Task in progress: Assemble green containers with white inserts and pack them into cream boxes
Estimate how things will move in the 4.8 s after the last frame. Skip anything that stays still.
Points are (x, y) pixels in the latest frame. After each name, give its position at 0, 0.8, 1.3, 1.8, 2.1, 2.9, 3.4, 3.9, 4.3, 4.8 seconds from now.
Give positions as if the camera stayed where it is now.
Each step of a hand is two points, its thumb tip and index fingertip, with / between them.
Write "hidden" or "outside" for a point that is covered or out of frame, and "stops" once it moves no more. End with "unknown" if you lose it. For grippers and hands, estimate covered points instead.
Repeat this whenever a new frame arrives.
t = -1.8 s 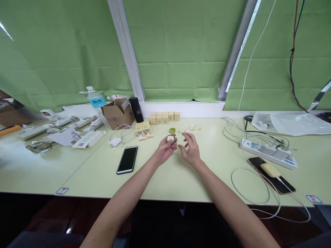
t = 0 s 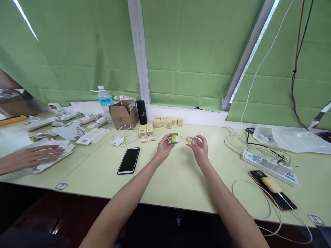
green container with white insert: (174, 139) (178, 143) (179, 144) (181, 145) (181, 146) (184, 147) (182, 152) (182, 152) hidden hidden
clear lid with yellow label: (191, 141) (185, 143) (186, 145) (184, 145) (183, 146) hidden hidden hidden hidden hidden
cream box: (150, 129) (150, 129) (150, 129) (150, 129) (150, 129) (150, 129) (150, 131) (172, 133) (192, 137) (183, 139)
left hand: (177, 144)/(174, 135) (179, 147)/(178, 138) (180, 149)/(179, 140) (178, 146)/(178, 140) (179, 147)/(178, 142) (165, 144)/(166, 139) (151, 145)/(154, 143) (168, 143)/(172, 143) (179, 156)/(184, 157) (177, 146)/(178, 141)
right hand: (192, 141)/(197, 138) (183, 148)/(182, 141) (183, 151)/(180, 144) (183, 151)/(180, 144) (182, 152)/(179, 145) (182, 150)/(183, 145) (182, 152)/(184, 143) (186, 142)/(187, 140) (193, 139)/(195, 138) (182, 146)/(187, 140)

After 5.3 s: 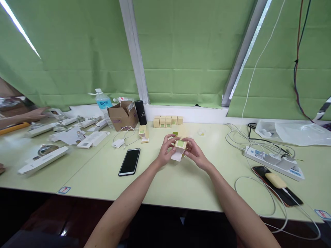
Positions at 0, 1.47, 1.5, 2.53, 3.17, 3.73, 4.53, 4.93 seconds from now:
cream box: (180, 147) (184, 144) (184, 144) (182, 143) (182, 144) (180, 141) (169, 141) (172, 147)
left hand: (176, 148)/(179, 140) (182, 152)/(181, 138) (182, 152)/(180, 138) (181, 149)/(177, 140) (181, 149)/(178, 143) (177, 145)/(173, 137) (168, 143)/(167, 135) (170, 149)/(168, 136)
right hand: (184, 152)/(183, 142) (187, 147)/(186, 137) (188, 146)/(186, 137) (185, 151)/(189, 133) (184, 150)/(186, 139) (182, 151)/(183, 139) (184, 150)/(182, 147) (185, 149)/(182, 150)

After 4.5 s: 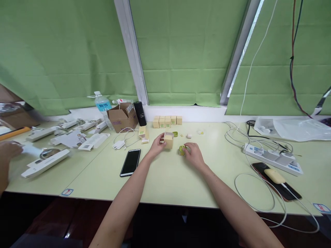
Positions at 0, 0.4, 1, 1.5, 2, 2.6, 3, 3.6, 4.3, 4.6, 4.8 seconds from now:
green container with white insert: (182, 150) (183, 151) (190, 145) (184, 143) (186, 144) (183, 150) (182, 153) (180, 152) (180, 152) hidden hidden
cream box: (169, 141) (171, 146) (177, 147) (183, 155) (183, 156) (183, 155) (182, 155) (180, 155) stops
left hand: (168, 143)/(167, 134) (170, 148)/(168, 136) (175, 148)/(178, 143) (181, 150)/(184, 147) (179, 149)/(183, 147) (176, 150)/(182, 144) (177, 149)/(182, 144) (174, 147)/(178, 142) (178, 148)/(174, 141) (178, 148)/(176, 142) (178, 148)/(177, 144)
right hand: (184, 149)/(182, 146) (186, 148)/(183, 149) (193, 142)/(191, 144) (190, 143)/(189, 145) (191, 142)/(190, 144) (187, 147)/(183, 148) (184, 150)/(182, 152) (188, 144)/(189, 145) (183, 148)/(186, 145) (183, 149)/(182, 151) (183, 149)/(181, 151)

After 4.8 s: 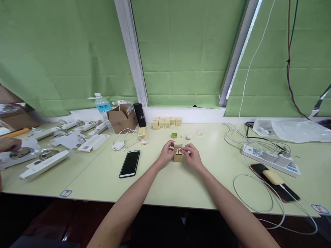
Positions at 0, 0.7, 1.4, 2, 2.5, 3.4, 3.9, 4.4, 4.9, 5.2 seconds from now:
cream box: (179, 156) (178, 156) (178, 156) (178, 156) (179, 155) (177, 144) (175, 123) stops
left hand: (178, 150)/(176, 145) (175, 150)/(176, 149) (173, 153)/(175, 154) (173, 155)/(174, 158) (171, 150)/(175, 148) (177, 145)/(176, 137) (176, 124)/(173, 120) (180, 131)/(179, 128) (182, 130)/(177, 126) (180, 128)/(177, 125)
right hand: (182, 150)/(180, 152) (181, 152)/(182, 148) (183, 153)/(182, 155) (184, 155)/(181, 158) (184, 157)/(184, 151) (189, 151)/(190, 145) (185, 153)/(186, 146) (184, 153)/(184, 147) stops

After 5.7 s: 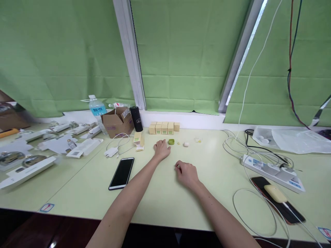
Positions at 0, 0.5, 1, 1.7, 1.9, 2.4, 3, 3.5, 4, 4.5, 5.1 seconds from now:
green container: (171, 142) (171, 142) (171, 142) (171, 142) (172, 141) (169, 157) (172, 155) (174, 156) (174, 158) (176, 161) (177, 162)
tiny yellow-green piece: (178, 143) (178, 143) (179, 148) (180, 157) (181, 155) (183, 159) (184, 156) (180, 157) (179, 157) hidden hidden
left hand: (170, 147)/(166, 141) (167, 159)/(167, 152) (167, 158)/(167, 152) (172, 145)/(168, 139) (173, 145)/(170, 141) (170, 163)/(168, 155) (172, 160)/(170, 152) (176, 163)/(172, 153) (173, 164)/(176, 153) (175, 166)/(180, 155) (176, 167)/(181, 158)
right hand: (179, 169)/(176, 168) (180, 161)/(177, 161) (182, 146)/(179, 146) (183, 157)/(180, 158) (185, 156)/(181, 156) (184, 154)/(186, 155) (184, 155)/(185, 152) (181, 156)/(181, 155) (180, 157)/(179, 157) (180, 159)/(176, 162) (181, 160)/(176, 163)

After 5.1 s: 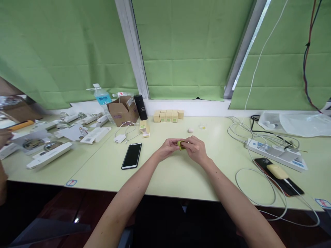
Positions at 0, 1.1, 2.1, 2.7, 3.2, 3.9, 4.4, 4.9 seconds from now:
green container: (182, 145) (179, 140) (179, 140) (180, 140) (174, 135) (177, 137) (178, 136) (180, 138)
round white insert: (190, 130) (190, 130) (190, 130) (190, 130) (190, 130) (190, 132) (190, 132) (186, 140)
left hand: (181, 148)/(186, 141) (178, 142)/(182, 137) (177, 143)/(182, 138) (178, 143)/(182, 139) (174, 138)/(175, 132) (179, 141)/(177, 133) (178, 137)/(178, 131) (180, 138)/(181, 134)
right hand: (186, 143)/(181, 146) (183, 144)/(179, 140) (182, 146)/(177, 143) (181, 146)/(177, 144) (189, 141)/(187, 140) (190, 132)/(190, 126) (188, 132)/(190, 130) (185, 140)/(184, 139)

